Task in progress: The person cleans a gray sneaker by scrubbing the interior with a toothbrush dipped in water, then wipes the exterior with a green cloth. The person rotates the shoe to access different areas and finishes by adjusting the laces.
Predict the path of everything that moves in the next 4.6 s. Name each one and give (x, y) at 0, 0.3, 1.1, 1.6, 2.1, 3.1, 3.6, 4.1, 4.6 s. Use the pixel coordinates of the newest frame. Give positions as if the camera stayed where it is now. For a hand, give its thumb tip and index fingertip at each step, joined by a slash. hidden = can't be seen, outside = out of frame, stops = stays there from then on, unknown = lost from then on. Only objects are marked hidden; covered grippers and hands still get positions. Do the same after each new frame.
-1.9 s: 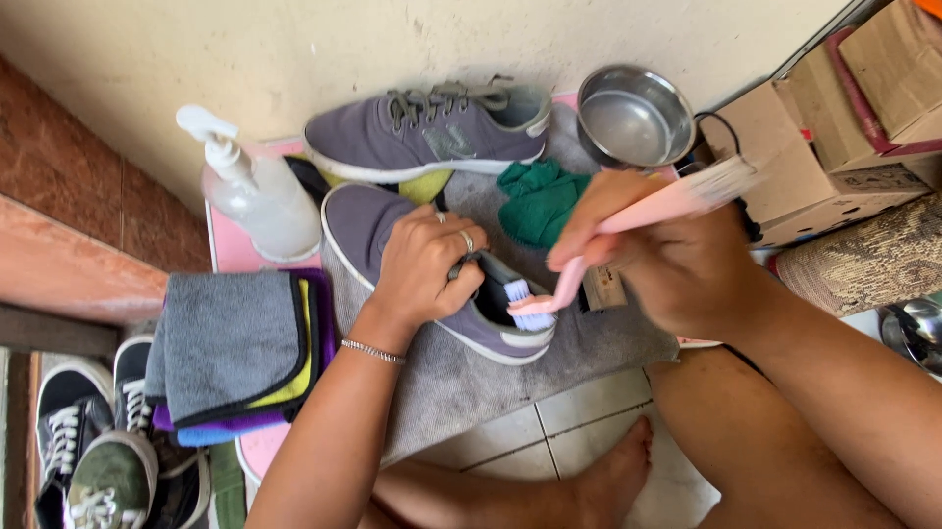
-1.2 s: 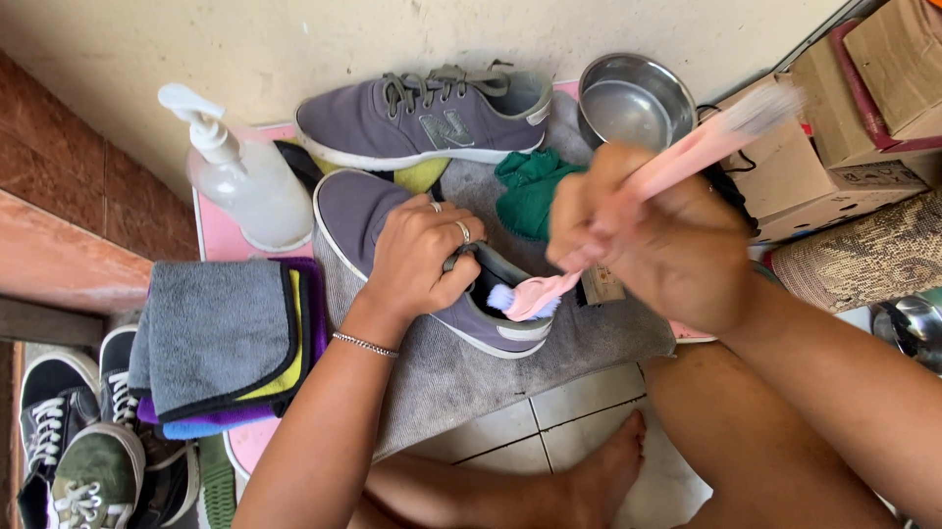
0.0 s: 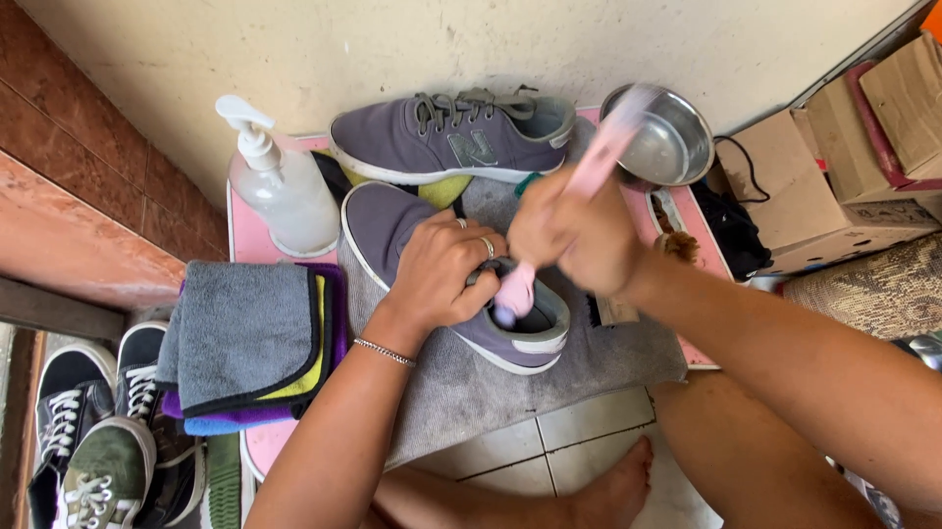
gray sneaker: (452, 279) (449, 284) (454, 281) (458, 280) (466, 285) (448, 281) (448, 280) (449, 279) (531, 167)
pink long-handled toothbrush: (571, 198) (622, 193) (595, 116) (586, 190) stops
green cloth: (527, 185) (527, 185) (527, 185) (564, 215) (711, 200) (522, 325) (540, 333) (537, 324) (642, 281)
left hand: (499, 268)/(482, 275) (497, 269)/(481, 277) (491, 271)/(491, 268) (494, 272)/(495, 268) (500, 283)/(505, 266) (499, 275)/(505, 268) (503, 278)/(505, 276) (504, 276)/(508, 267) (408, 197)/(417, 160)
right hand: (545, 217)/(586, 229) (578, 204)/(618, 223) (585, 93)/(561, 100) (564, 255)/(572, 210) (727, 194)/(719, 147) (505, 354)/(502, 306) (480, 411)/(507, 323) (535, 377)/(514, 306) (610, 280)/(627, 246)

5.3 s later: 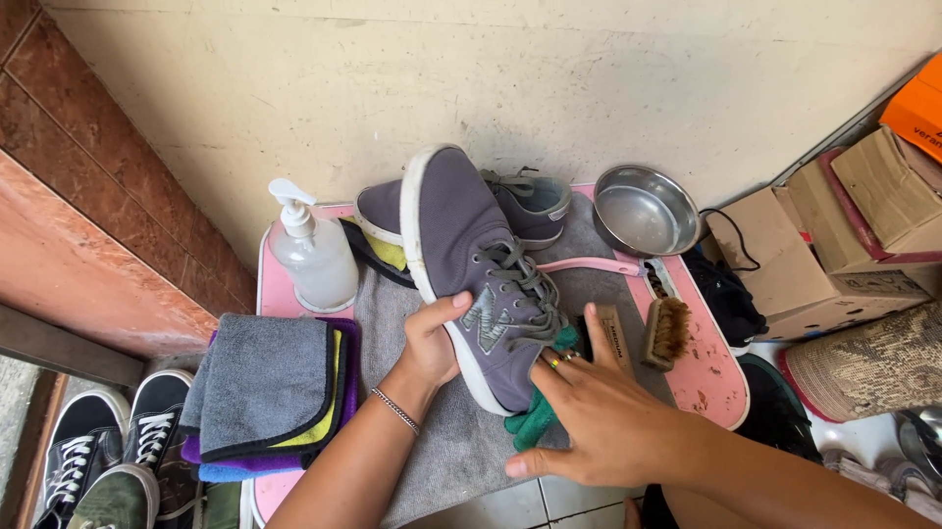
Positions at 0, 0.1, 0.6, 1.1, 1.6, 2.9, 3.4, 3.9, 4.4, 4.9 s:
gray sneaker: (489, 287) (499, 296) (465, 274) (495, 295) (471, 275) (523, 304) (500, 293) (513, 299) (506, 300) (488, 294)
green cloth: (542, 397) (553, 411) (549, 363) (563, 389) (560, 378) (577, 408) (565, 394) (570, 410) (568, 406) (653, 365)
left hand: (464, 298)/(494, 282) (476, 303)/(508, 290) (445, 289)/(478, 269) (473, 310)/(512, 296) (445, 294)/(480, 262) (512, 342)/(536, 341) (486, 323)/(514, 318) (495, 328)/(522, 300) (478, 316)/(515, 284) (457, 297)/(491, 269)
right hand: (505, 467)/(543, 398) (495, 461)/(542, 392) (572, 504)/(556, 368) (523, 456)/(511, 340) (537, 423)/(539, 394) (512, 439)/(516, 325) (526, 471)/(534, 368) (521, 450)/(526, 396) (514, 449)/(557, 416) (665, 333)/(658, 312)

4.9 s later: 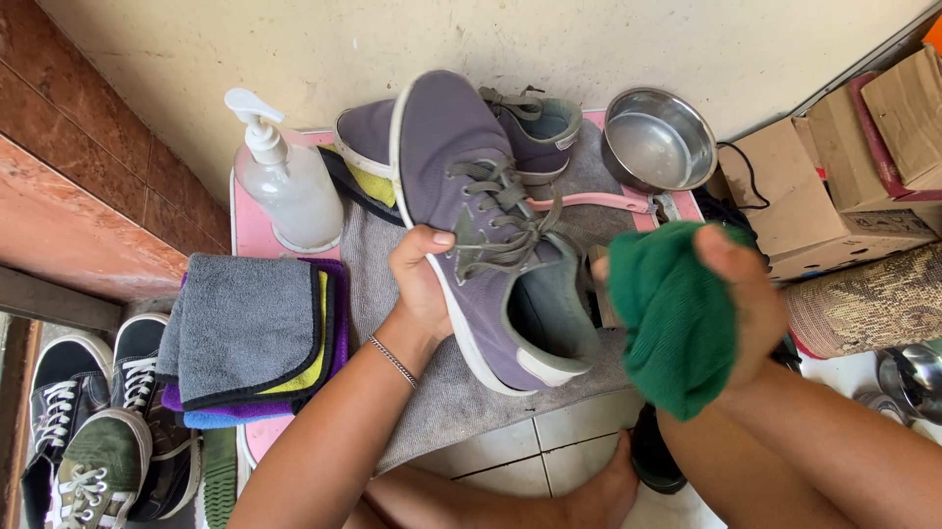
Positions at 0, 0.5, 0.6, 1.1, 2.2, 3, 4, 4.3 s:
gray sneaker: (486, 235) (470, 227) (462, 225) (435, 220) (516, 236) (526, 217) (504, 219) (505, 210)
green cloth: (674, 312) (706, 233) (654, 238) (570, 304) (437, 248) stops
left hand: (452, 238)/(489, 207) (430, 231)/(464, 189) (417, 224)/(452, 180) (386, 222)/(423, 179) (494, 277)/(518, 224) (527, 298)/(508, 197) (498, 290)/(510, 221) (513, 285)/(506, 197)
right hand: (685, 277)/(677, 254) (682, 215)/(669, 198) (631, 253)/(626, 227) (569, 306)/(555, 278) (588, 305)/(567, 217) (581, 320)/(600, 169) (569, 325)/(580, 190) (554, 347)/(567, 190)

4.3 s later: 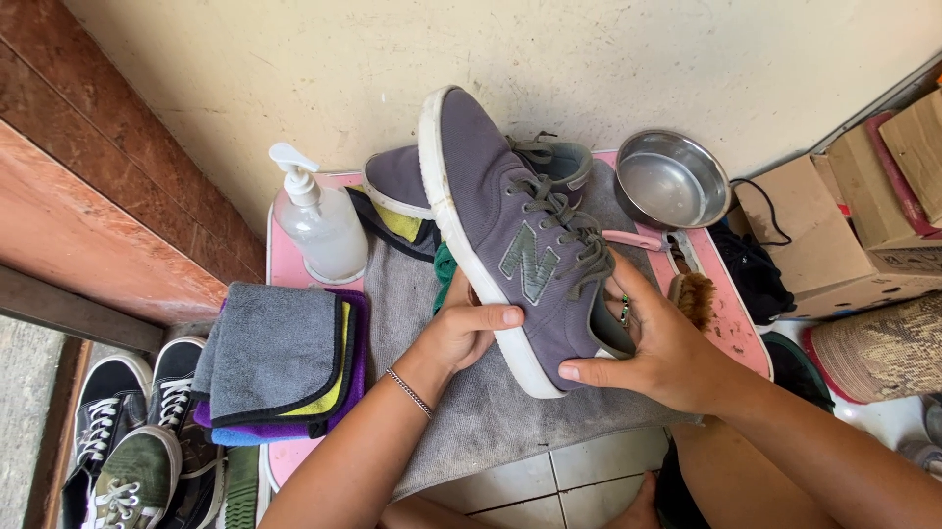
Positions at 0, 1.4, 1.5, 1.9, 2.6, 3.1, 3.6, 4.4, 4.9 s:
gray sneaker: (518, 247) (544, 235) (533, 244) (522, 245) (497, 266) (544, 285) (540, 294) (548, 316) (549, 310)
left hand: (525, 318)/(520, 235) (523, 292)/(465, 182) (506, 282)/(470, 185) (418, 241)/(490, 203) (460, 239)/(500, 233) (495, 258)/(545, 259) (491, 290)/(512, 276) (499, 279)/(519, 216) (529, 278)/(515, 211)
right hand: (563, 380)/(577, 229) (623, 291)/(584, 274) (600, 311)/(569, 277) (593, 331)/(595, 239) (612, 401)/(591, 337) (585, 366)/(596, 236) (635, 334)/(623, 284) (607, 352)/(602, 332) (589, 364)/(581, 318)

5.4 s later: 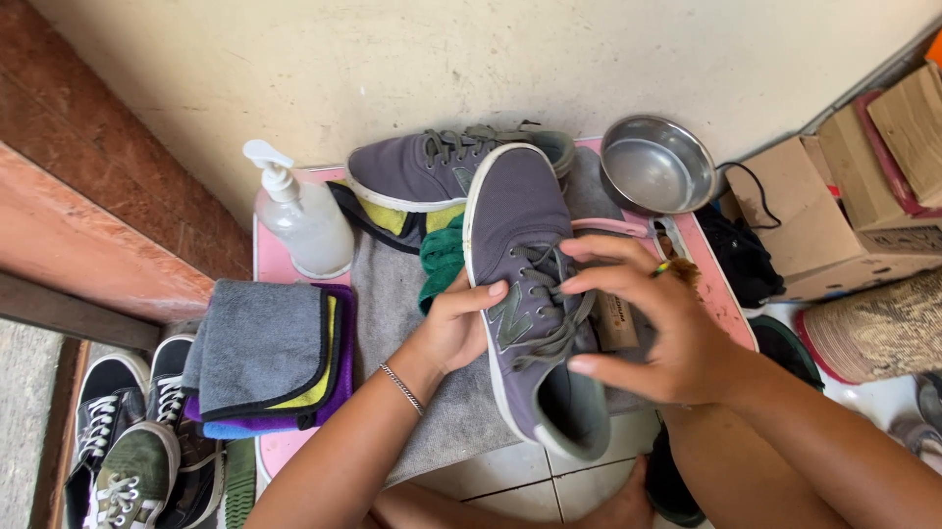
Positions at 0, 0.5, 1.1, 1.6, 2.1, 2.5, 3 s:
gray sneaker: (530, 297) (472, 262) (478, 255) (476, 255) (470, 251) (473, 249) (461, 249)
gray sneaker: (442, 168) (481, 169) (561, 145) (535, 189) (530, 177) (519, 171) (532, 177)
left hand: (502, 284)/(528, 251) (428, 242)/(454, 230) (438, 243)/(457, 224) (436, 246)/(462, 221) (421, 249)/(454, 218) (426, 254)/(458, 221) (416, 258)/(449, 219)
right hand: (583, 358)/(575, 283) (544, 207)/(538, 166) (623, 225)/(649, 232) (583, 284)/(596, 280) (586, 279)/(587, 271) (570, 282)/(566, 275) (554, 301)/(583, 298)

